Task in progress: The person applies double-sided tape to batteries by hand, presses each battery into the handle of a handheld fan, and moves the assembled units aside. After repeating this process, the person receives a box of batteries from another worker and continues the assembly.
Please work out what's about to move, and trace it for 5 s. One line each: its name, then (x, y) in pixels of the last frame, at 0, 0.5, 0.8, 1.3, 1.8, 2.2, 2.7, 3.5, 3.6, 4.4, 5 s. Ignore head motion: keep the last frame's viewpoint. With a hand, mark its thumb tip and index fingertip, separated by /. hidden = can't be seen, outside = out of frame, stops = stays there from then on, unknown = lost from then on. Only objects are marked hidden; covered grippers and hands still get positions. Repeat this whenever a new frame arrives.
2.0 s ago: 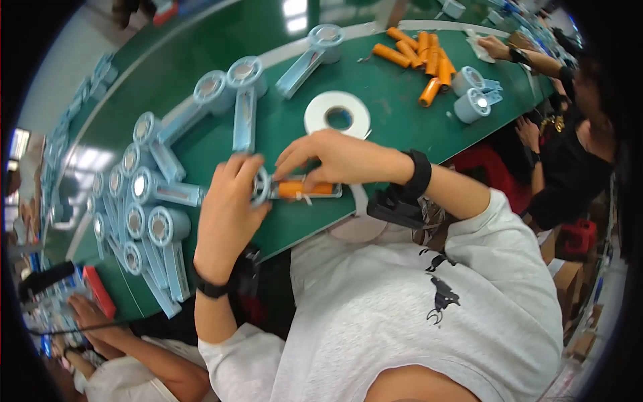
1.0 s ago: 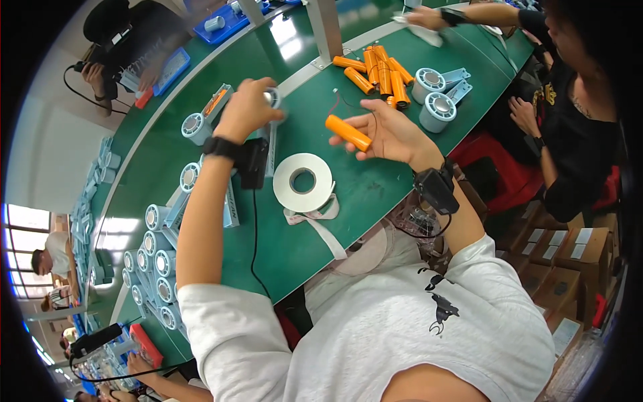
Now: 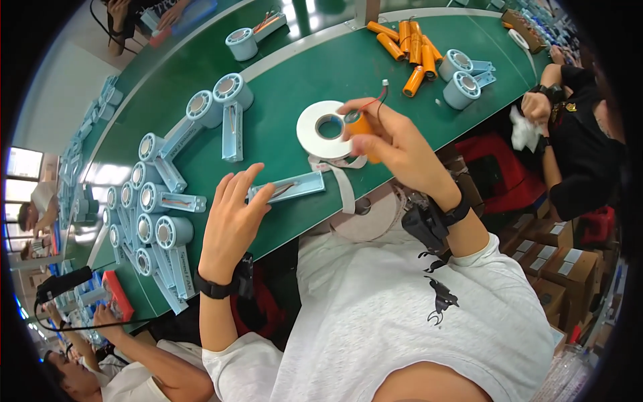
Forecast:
white double-sided tape roll: (328, 129) (335, 116) (273, 76) (288, 97) (298, 95) (329, 110) stops
light blue handheld fan: (276, 191) (328, 160) (328, 160) (328, 160) (328, 160) (328, 160) (273, 183) (246, 198) (249, 192) (173, 81) outside
light blue handheld fan: hidden hidden hidden hidden (207, 71) (207, 71) (207, 71) (207, 71) (207, 71) (207, 71) (283, 29)
light blue handheld fan: hidden hidden hidden hidden (201, 57) (201, 57) (201, 57) (201, 57) (201, 57) (201, 57) (271, 19)
orange battery: (362, 134) (390, 139) (401, 139) (339, 75) (352, 61) (398, 47) (309, 158) (284, 192) (284, 187) hidden hidden
left hand: (265, 207)/(273, 186) (337, 152)/(335, 122) (298, 120)/(283, 81) (302, 138)/(299, 100) (326, 140)/(323, 105) (314, 144)/(319, 105) (275, 212)/(268, 190) (260, 187)/(248, 183) (263, 190)/(247, 180) (153, 107)/(145, 94) (263, 57)/(238, 42)
right hand: (357, 141)/(346, 119) (370, 143)/(379, 126) (373, 153)/(377, 134) (337, 72)/(326, 65) (367, 32)/(361, 31) (403, 34)/(392, 19) (318, 172)/(305, 145) (294, 189)/(285, 190) (298, 192)/(286, 191) (406, 121)/(405, 111) (383, 125)/(387, 116)

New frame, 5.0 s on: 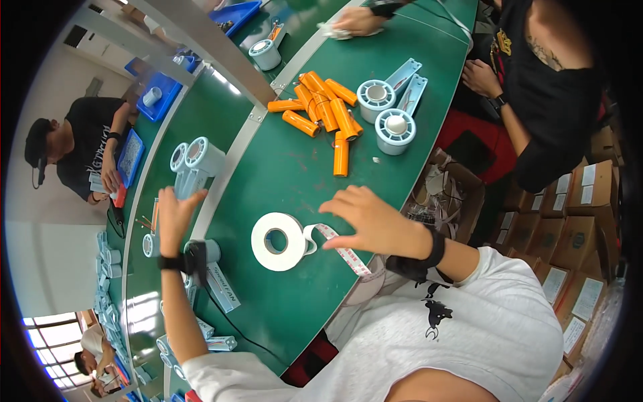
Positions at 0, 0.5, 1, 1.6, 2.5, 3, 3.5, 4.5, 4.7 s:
white double-sided tape roll: (277, 241) (277, 241) (280, 264) (198, 281) (274, 289) (270, 284) (252, 326) (248, 335) (248, 335)
light blue handheld fan: (198, 171) (239, 213) (239, 213) (239, 213) (239, 213) (239, 213) (239, 213) (271, 251) (279, 256)
light blue handheld fan: (182, 168) (217, 222) stops
orange battery: (341, 155) (341, 155) (336, 155) (349, 272) (297, 301) (272, 286) (238, 311) (332, 311) (351, 300)
left hand: (203, 195)/(175, 189) (297, 285)/(267, 257) (302, 286)/(284, 268) (246, 276)/(216, 278) (297, 300)/(282, 292) (302, 295)/(277, 288) (286, 323)/(260, 323) (264, 295)/(229, 264) (277, 266)/(269, 233)
right hand: (330, 227)/(330, 214) (389, 275)/(386, 269) (337, 170)/(339, 158) (328, 286)/(329, 272) (296, 289)/(282, 270) (266, 258)/(262, 248) (229, 284)/(227, 277) (345, 297)/(335, 285) (366, 295)/(349, 280)

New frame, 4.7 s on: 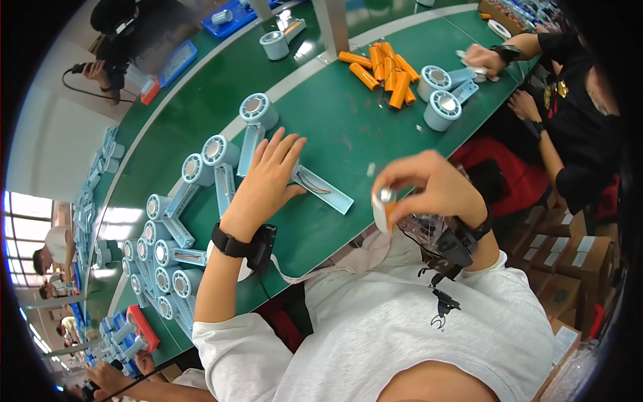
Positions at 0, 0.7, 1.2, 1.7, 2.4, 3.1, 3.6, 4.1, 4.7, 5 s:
white double-sided tape roll: (231, 259) (231, 259) (231, 259) (231, 259) (231, 259) (220, 254) (252, 207) (253, 190) (261, 192) (253, 196)
light blue handheld fan: (302, 178) (309, 175) (306, 178) (274, 87) (256, 74) stops
orange battery: (387, 206) (348, 182) (330, 183) (306, 80) (272, 59) stops
orange battery: (400, 89) (400, 89) (400, 89) (400, 89) (373, 132) (342, 185) (330, 186) (326, 189) (292, 169) (302, 147)
left hand: (298, 186)/(309, 145) (303, 178)/(305, 170) (299, 173)/(301, 153) (243, 116)/(253, 79) (210, 188)/(197, 152) (246, 271)/(228, 258) (283, 233)/(261, 213) (281, 213)/(261, 193) (287, 216)/(267, 197) (288, 213)/(268, 195)
right hand: (387, 226)/(376, 205) (346, 188)/(343, 175) (338, 178)/(315, 175) (398, 125)/(399, 104) (377, 137)/(364, 116) (351, 193)/(346, 183) (328, 183)/(322, 167) (304, 208)/(311, 199) (296, 175)/(285, 155) (292, 164)/(286, 145)

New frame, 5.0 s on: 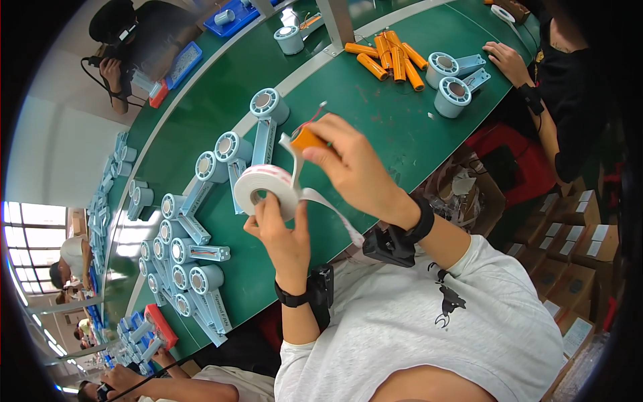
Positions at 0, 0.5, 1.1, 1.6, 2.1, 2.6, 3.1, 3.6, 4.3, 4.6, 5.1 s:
white double-sided tape roll: (265, 192) (281, 229) (256, 265) stops
light blue handheld fan: (266, 122) (266, 122) (304, 157) (304, 154) (307, 150) (299, 157) (304, 158) (315, 156) (297, 162) (305, 153) (305, 167)
orange battery: (310, 141) (311, 94) (362, 206) (335, 141) (327, 128) (314, 146) (317, 149) (329, 129) (325, 142) (324, 147) (319, 161)
left hand: (301, 208)/(281, 191) (297, 249)/(285, 232) (286, 175)/(298, 129) (298, 165)/(302, 152) (299, 156)/(295, 149) (290, 141)/(288, 138) (291, 146)/(293, 139) (294, 148)/(298, 139) (296, 144)/(289, 139) (300, 160)/(294, 152) (301, 166)/(299, 154)
right hand: (302, 158)/(295, 140) (297, 93)/(296, 86) (371, 207)/(364, 197) (340, 147)/(329, 128) (335, 132)/(326, 118) (319, 150)/(306, 142) (316, 158)/(303, 148) (336, 139)/(329, 127) (318, 167)/(304, 145) (349, 150)/(336, 140) (322, 173)/(316, 163)

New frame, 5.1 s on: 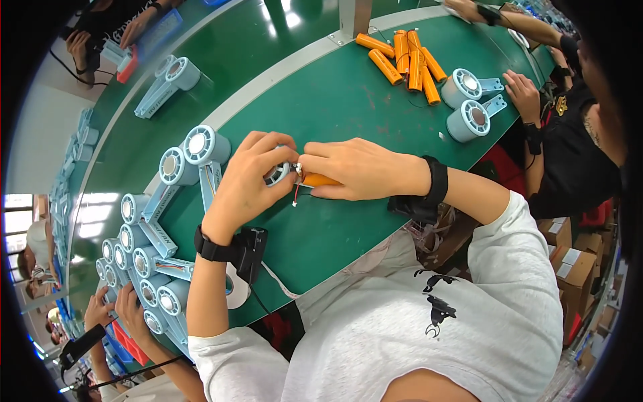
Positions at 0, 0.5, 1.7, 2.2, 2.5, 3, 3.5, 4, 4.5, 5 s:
white double-sided tape roll: (236, 287) (236, 287) (236, 287) (236, 287) (236, 287) (236, 287) (236, 287) (236, 287) (258, 297) (211, 258)
light blue handheld fan: (293, 175) (237, 164) (274, 199) (307, 201) (302, 132) outside outside stops
light blue handheld fan: (173, 84) (173, 84) (173, 84) (173, 84) (173, 84) (173, 84) (263, 28) (306, 118) stops
light blue handheld fan: (162, 74) (162, 74) (162, 74) (162, 74) (162, 74) (162, 74) (240, 26) (268, 113) stops
orange battery: (320, 180) (326, 180) (313, 181) (332, 194) (332, 137) (383, 54) outside stops
orange battery: hidden hidden hidden hidden hidden hidden (412, 74) (400, 69) (375, 225) (351, 238)
left hand: (291, 178)/(291, 163) (295, 179)/(296, 165) (285, 156)/(282, 160) (288, 179)/(287, 151) (272, 141)/(277, 85) (235, 89)/(224, 48) (247, 60)/(219, 53) (274, 192)/(228, 172) (286, 299)/(254, 293) (268, 254)/(231, 241)
right hand: (316, 189)/(311, 177) (326, 192)/(328, 180) (321, 180)/(311, 171) (316, 180)/(295, 150) (314, 144)/(300, 115) (303, 31)/(317, 14) (402, 120)/(405, 100) (389, 79)/(406, 71) (358, 260)/(347, 196) (325, 272)/(334, 256)

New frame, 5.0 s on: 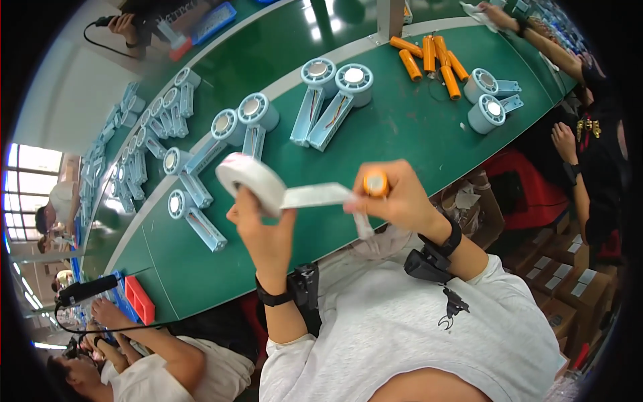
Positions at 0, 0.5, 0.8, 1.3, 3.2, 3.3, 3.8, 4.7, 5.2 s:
white double-sided tape roll: (251, 184) (284, 150) (301, 151) (289, 152) (319, 167) (327, 192) (287, 227) stops
light blue handheld fan: (344, 100) (344, 100) (344, 100) (344, 100) (344, 100) (344, 100) (338, 141) (358, 151) (351, 146)
orange battery: (376, 183) (380, 137) (370, 141) (391, 146) (351, 129) (355, 112) (362, 196) (416, 148) hidden
left hand: (300, 201)/(269, 183) (304, 185)/(287, 154) (313, 191)/(303, 160) (305, 192)/(294, 162) (345, 197)/(331, 174) (342, 217)/(330, 198) (270, 205)/(266, 176) (360, 150)/(363, 140) (359, 126)/(363, 116)
right hand: (350, 215)/(359, 203) (377, 152)/(367, 138) (366, 141)/(361, 130) (395, 160)/(382, 140) (349, 109)/(333, 111) (357, 88)/(341, 89) (373, 205)/(369, 189) (411, 158)/(407, 138) (390, 147)/(380, 142)

